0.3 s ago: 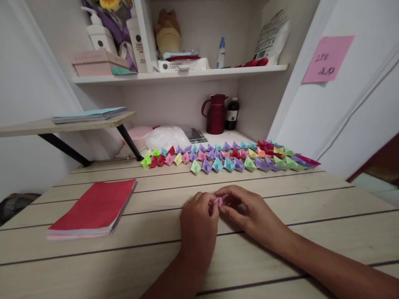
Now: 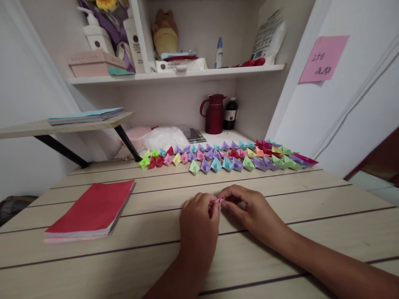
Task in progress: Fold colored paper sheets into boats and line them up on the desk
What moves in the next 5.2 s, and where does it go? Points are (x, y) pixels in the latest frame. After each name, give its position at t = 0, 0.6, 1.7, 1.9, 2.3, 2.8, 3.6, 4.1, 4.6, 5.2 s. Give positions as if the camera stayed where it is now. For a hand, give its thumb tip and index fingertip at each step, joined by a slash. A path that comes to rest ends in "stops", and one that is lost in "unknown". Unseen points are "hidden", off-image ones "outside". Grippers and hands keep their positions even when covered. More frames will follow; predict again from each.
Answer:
left hand: (214, 204)/(217, 207) (214, 203)/(219, 205) (215, 205)/(220, 209) (215, 208)/(220, 213) (201, 198)/(204, 197) (216, 202)/(222, 203) (213, 206)/(217, 209) (208, 204)/(212, 206) (214, 207)/(220, 209) (214, 205)/(220, 208)
right hand: (223, 203)/(219, 205) (223, 203)/(220, 205) (227, 203)/(225, 208) (228, 205)/(226, 211) (227, 200)/(227, 204) (225, 203)/(224, 207) (228, 206)/(225, 211) (226, 201)/(227, 206) (222, 209)/(215, 203) (227, 206)/(219, 200)

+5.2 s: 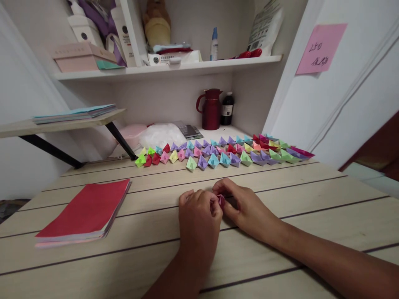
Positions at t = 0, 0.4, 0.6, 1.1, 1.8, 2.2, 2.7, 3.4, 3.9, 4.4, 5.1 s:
small pink folded paper boat: (221, 200) (222, 199) (222, 200) (221, 199) (221, 201) (221, 204) (219, 205) (219, 206) (222, 207) (219, 205) (224, 209)
left hand: (211, 202)/(217, 204) (213, 202)/(220, 206) (212, 202)/(217, 204) (212, 201)/(217, 203) (215, 204)/(216, 203) (212, 203)/(216, 208) (209, 203)/(215, 209) (211, 207)/(216, 207) (213, 207)/(216, 212) (212, 208)/(215, 209) (218, 205)/(224, 206)
right hand: (224, 202)/(216, 196) (226, 202)/(219, 195) (226, 202)/(221, 197) (225, 203)/(222, 203) (225, 200)/(223, 198) (227, 203)/(221, 195) (228, 203)/(222, 203) (226, 204)/(223, 206) (229, 206)/(220, 207) (226, 201)/(222, 203) (227, 204)/(226, 207)

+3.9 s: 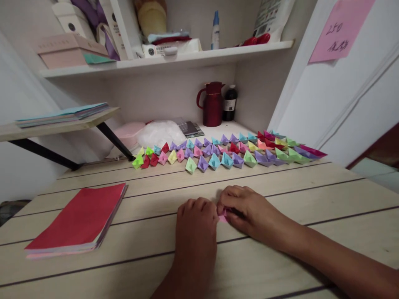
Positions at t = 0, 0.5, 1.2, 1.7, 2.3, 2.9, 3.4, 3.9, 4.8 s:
small pink folded paper boat: (223, 216) (220, 212) (225, 218) (227, 221) (223, 218) (223, 222) (222, 221) (224, 222) (226, 225)
left hand: (213, 216)/(217, 222) (212, 215)/(215, 217) (218, 213)/(225, 215) (214, 218)/(220, 221) (208, 214)/(213, 215) (210, 233)/(226, 220) (211, 229)/(217, 221) (212, 229)/(221, 224) (218, 232)/(222, 224)
right hand: (231, 214)/(221, 216) (227, 209)/(223, 211) (229, 212)/(227, 215) (227, 215)/(229, 219) (230, 215)/(227, 216) (229, 217)/(228, 221) (232, 217)/(228, 220) (231, 221)/(222, 220) (230, 221)/(226, 223)

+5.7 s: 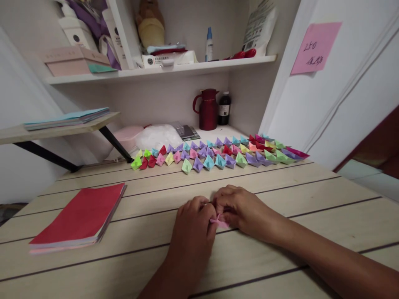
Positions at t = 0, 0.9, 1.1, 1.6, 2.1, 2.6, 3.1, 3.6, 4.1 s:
small pink folded paper boat: (219, 221) (214, 216) (213, 210) (208, 208) (214, 203) (213, 204) (210, 202) (212, 202) (208, 201)
left hand: (212, 225)/(217, 223) (211, 218)/(211, 219) (209, 214)/(209, 214) (204, 212)/(207, 213) (207, 211)/(206, 214) (206, 209)/(207, 210) (207, 208)/(207, 206) (207, 210)/(212, 210) (204, 205)/(207, 212)
right hand: (224, 216)/(220, 219) (216, 209)/(217, 217) (215, 223)/(214, 214) (215, 213)/(217, 212) (216, 214)/(218, 206) (217, 210)/(221, 210) (219, 207)/(223, 208) (217, 206)/(218, 207) (218, 200)/(221, 205)

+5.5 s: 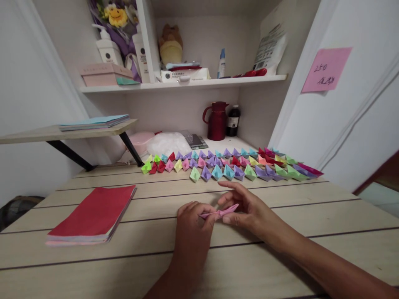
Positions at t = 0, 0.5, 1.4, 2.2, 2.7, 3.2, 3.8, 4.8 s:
small pink folded paper boat: (220, 213) (222, 212) (217, 204) (224, 211) (224, 212) (220, 209) (221, 206) (217, 209)
left hand: (214, 214)/(217, 217) (215, 215)/(216, 203) (217, 204)/(219, 213) (229, 209)/(237, 229) (225, 207)/(232, 225) (220, 206)/(225, 221) (221, 206)/(225, 221) (212, 213)/(216, 218)
right hand: (223, 219)/(219, 185) (225, 211)/(226, 217) (231, 192)/(225, 217) (228, 203)/(228, 226) (221, 206)/(223, 228) (217, 211)/(221, 229) (216, 223)/(222, 237) (223, 213)/(225, 214)

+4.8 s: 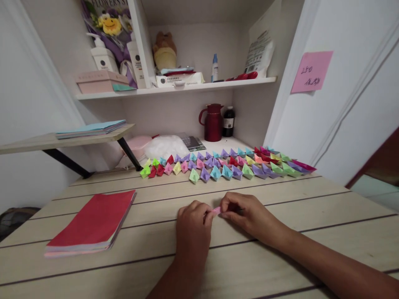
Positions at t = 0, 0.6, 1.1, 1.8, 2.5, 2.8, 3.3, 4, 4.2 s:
small pink folded paper boat: (217, 210) (216, 215) (214, 211) (218, 213) (224, 213) (227, 215) (225, 218) (225, 211) (226, 212)
left hand: (213, 214)/(217, 219) (212, 219)/(214, 218) (205, 219)/(213, 210) (209, 217)/(213, 222) (213, 220)/(219, 229) (216, 220)/(223, 230) (218, 222)/(221, 227) stops
right hand: (223, 214)/(225, 215) (224, 215)/(225, 218) (227, 212)/(228, 215) (227, 214)/(224, 214) (228, 217)/(223, 214) (229, 219)/(225, 217) (231, 214)/(230, 218) (229, 205)/(222, 198) (231, 204)/(225, 205)

